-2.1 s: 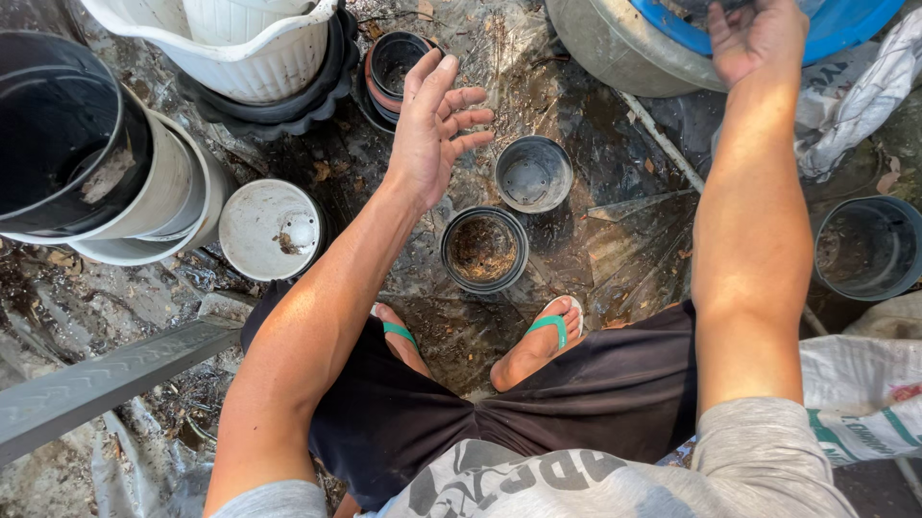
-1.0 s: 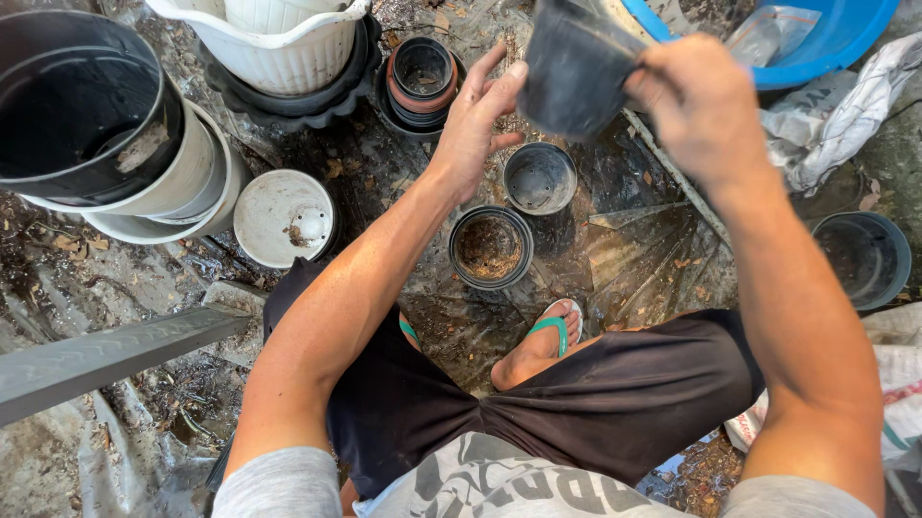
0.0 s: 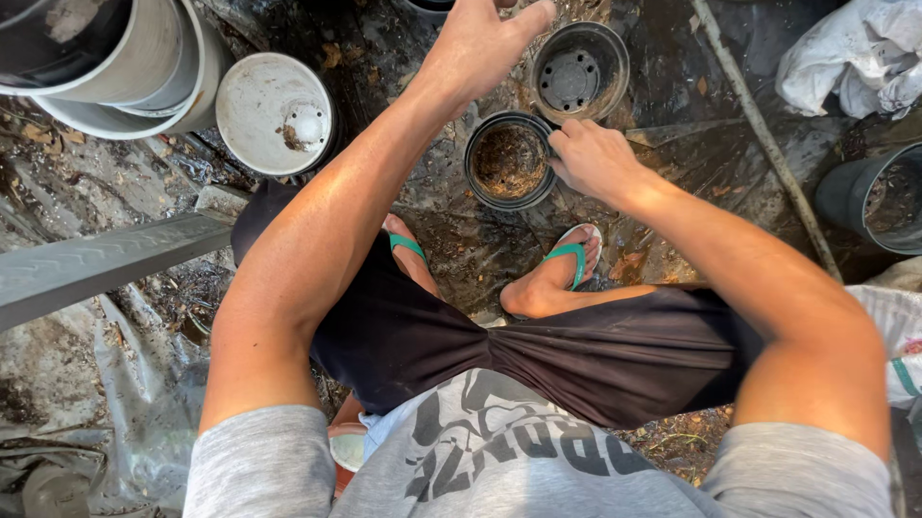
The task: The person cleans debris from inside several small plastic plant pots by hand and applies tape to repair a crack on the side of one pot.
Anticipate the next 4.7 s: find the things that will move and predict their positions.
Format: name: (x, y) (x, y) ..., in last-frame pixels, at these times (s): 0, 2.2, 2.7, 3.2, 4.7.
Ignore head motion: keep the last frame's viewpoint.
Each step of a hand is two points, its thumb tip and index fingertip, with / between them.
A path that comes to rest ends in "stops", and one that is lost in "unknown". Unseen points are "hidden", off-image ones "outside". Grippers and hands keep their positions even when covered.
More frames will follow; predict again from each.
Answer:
right hand: (555, 165)/(561, 148) (504, 44)/(528, 11) (518, 17)/outside (540, 141)/(549, 129) (544, 135)/(552, 129)

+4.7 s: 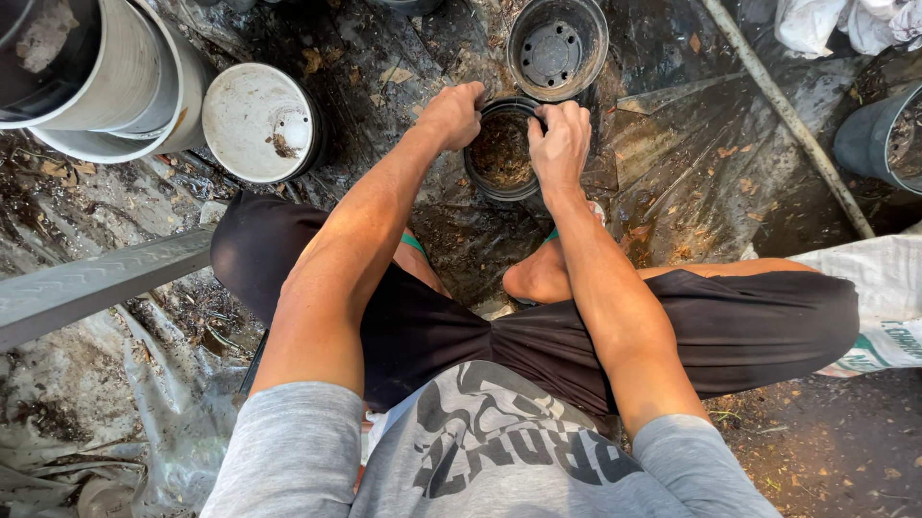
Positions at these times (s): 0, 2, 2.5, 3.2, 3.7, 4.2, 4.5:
wider black plastic pot with dirty interior: (506, 148) (652, 37) outside outside outside outside outside
left hand: (471, 118)/(476, 111) (596, 23)/outside outside outside outside (594, 48)/outside (578, 73)/outside
right hand: (531, 121)/(539, 114) outside unknown

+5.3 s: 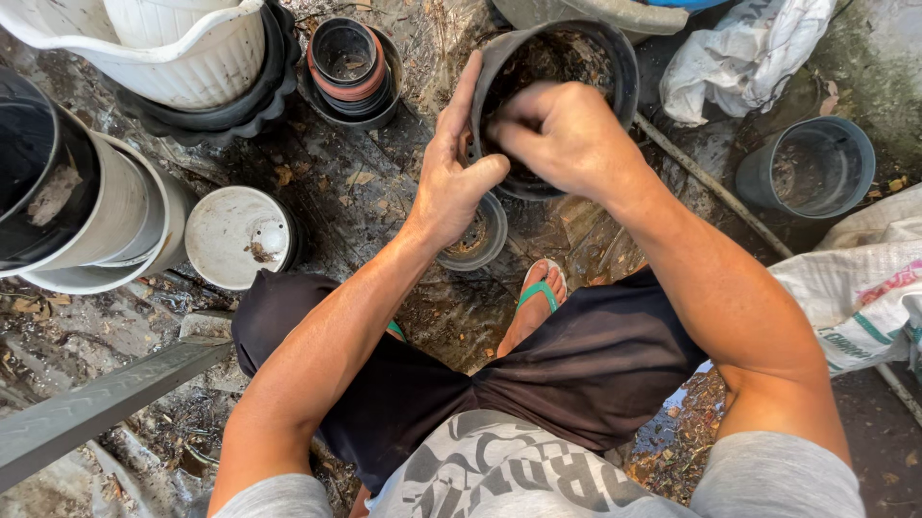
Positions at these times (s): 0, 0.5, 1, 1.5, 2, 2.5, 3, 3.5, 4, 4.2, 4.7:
wider black plastic pot with dirty interior: (555, 101) (553, 100) (542, 97) (535, 102) (537, 93) (533, 100) (511, 85) (508, 80) (509, 77) (515, 74) (508, 83)
left hand: (496, 169)/(472, 55) (491, 169)/(472, 55) (486, 169)/(467, 56) (481, 168)/(463, 62) (481, 165)/(463, 51) (476, 167)/(456, 60) (474, 156)/(443, 51) (478, 144)/(440, 43) (468, 154)/(435, 53) (470, 153)/(434, 53) (511, 158)/(454, 65)
right hand: (506, 128)/(498, 116) (501, 143)/(489, 131) (507, 134)/(491, 116) (500, 155)/(481, 128) (511, 129)/(492, 98) (496, 154)/(476, 137) (510, 126)/(492, 101) (530, 130)/(506, 104) (509, 125)/(490, 96) (513, 113)/(506, 84) (471, 128)/(461, 89)

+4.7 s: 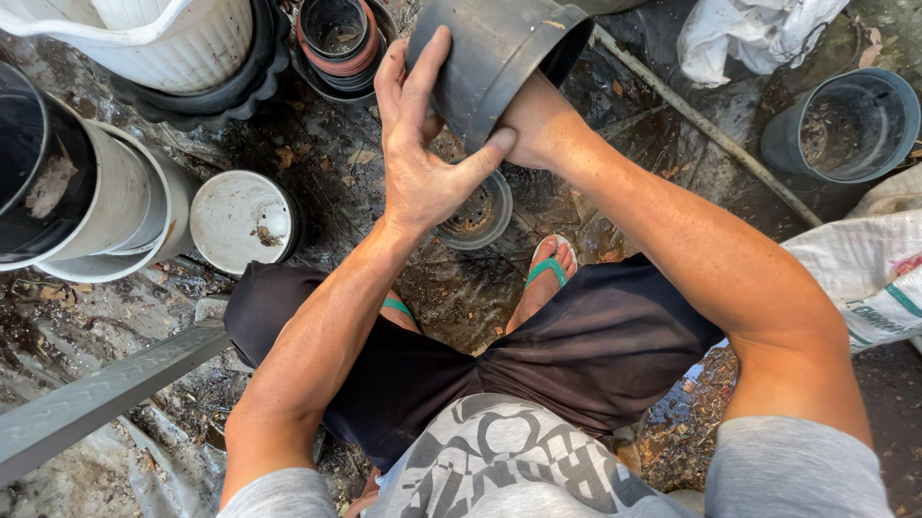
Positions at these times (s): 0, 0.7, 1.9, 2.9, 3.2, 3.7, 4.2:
wider black plastic pot with dirty interior: (500, 60) (499, 35) outside (508, 36) (511, 34) (494, 24) (498, 27)
left hand: (505, 142)/(439, 43) (522, 113)/(434, 11) (388, 8)/outside (434, 64)/outside (439, 68)/outside (416, 52)/outside (423, 53)/outside
right hand: (467, 108)/(455, 66) (461, 30)/(450, 17) unknown

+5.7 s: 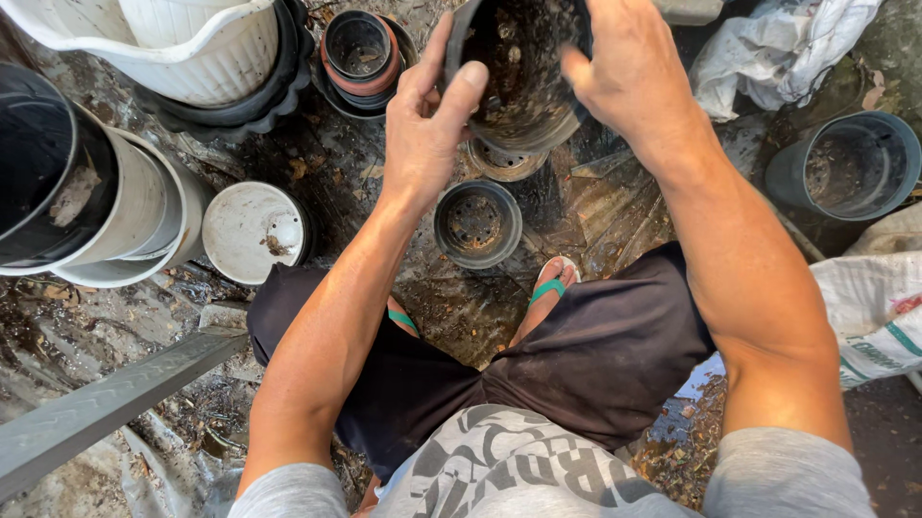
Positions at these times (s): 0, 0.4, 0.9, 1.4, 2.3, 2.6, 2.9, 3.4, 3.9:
wider black plastic pot with dirty interior: (519, 69) (535, 90) (536, 97) (544, 109) (530, 123) (531, 122) (528, 132) (525, 127) (538, 122)
left hand: (473, 76)/(444, 18) (497, 97)/(466, 43) (496, 88)/(477, 52) (500, 97)/(484, 70) (490, 88)/(485, 79) (489, 91)/(480, 80) (490, 89)/(495, 97) (486, 86)/(495, 98) (495, 94)/(483, 75)
right hand: (570, 51)/outside (560, 36)/(586, 7) (552, 76)/(563, 3) (536, 76)/(553, 19) (532, 73)/(540, 55) (542, 68)/(542, 48) (530, 83)/(536, 64) (543, 99)/(533, 33) (534, 86)/(531, 20)

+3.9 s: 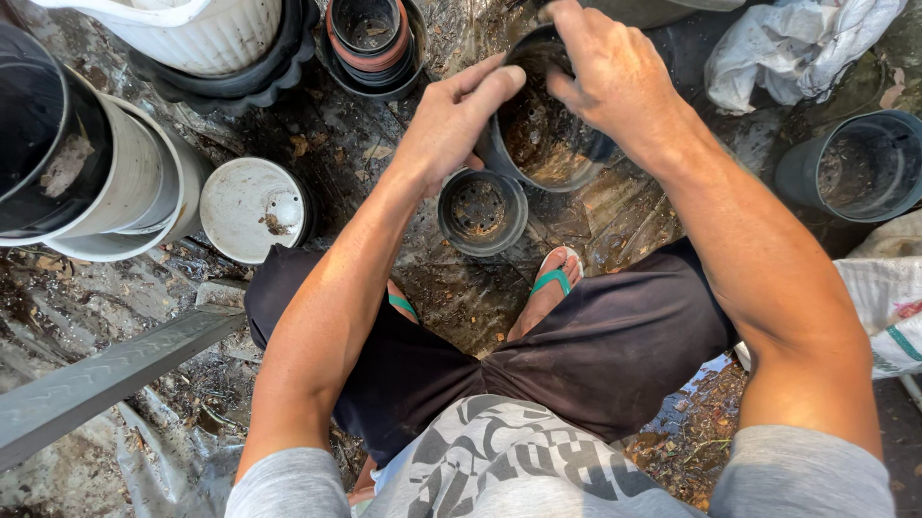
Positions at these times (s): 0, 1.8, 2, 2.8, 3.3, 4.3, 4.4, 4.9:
wider black plastic pot with dirty interior: (552, 108) hidden outside outside outside (536, 24) (545, 41) (539, 58)
left hand: (509, 76)/(495, 55) (413, 7)/(423, 4) (423, 6)/(437, 7) (445, 18)/(441, 11) (452, 23)/(443, 14) (483, 44)/(488, 27) (491, 51)/(501, 35) (475, 56)/(489, 53)

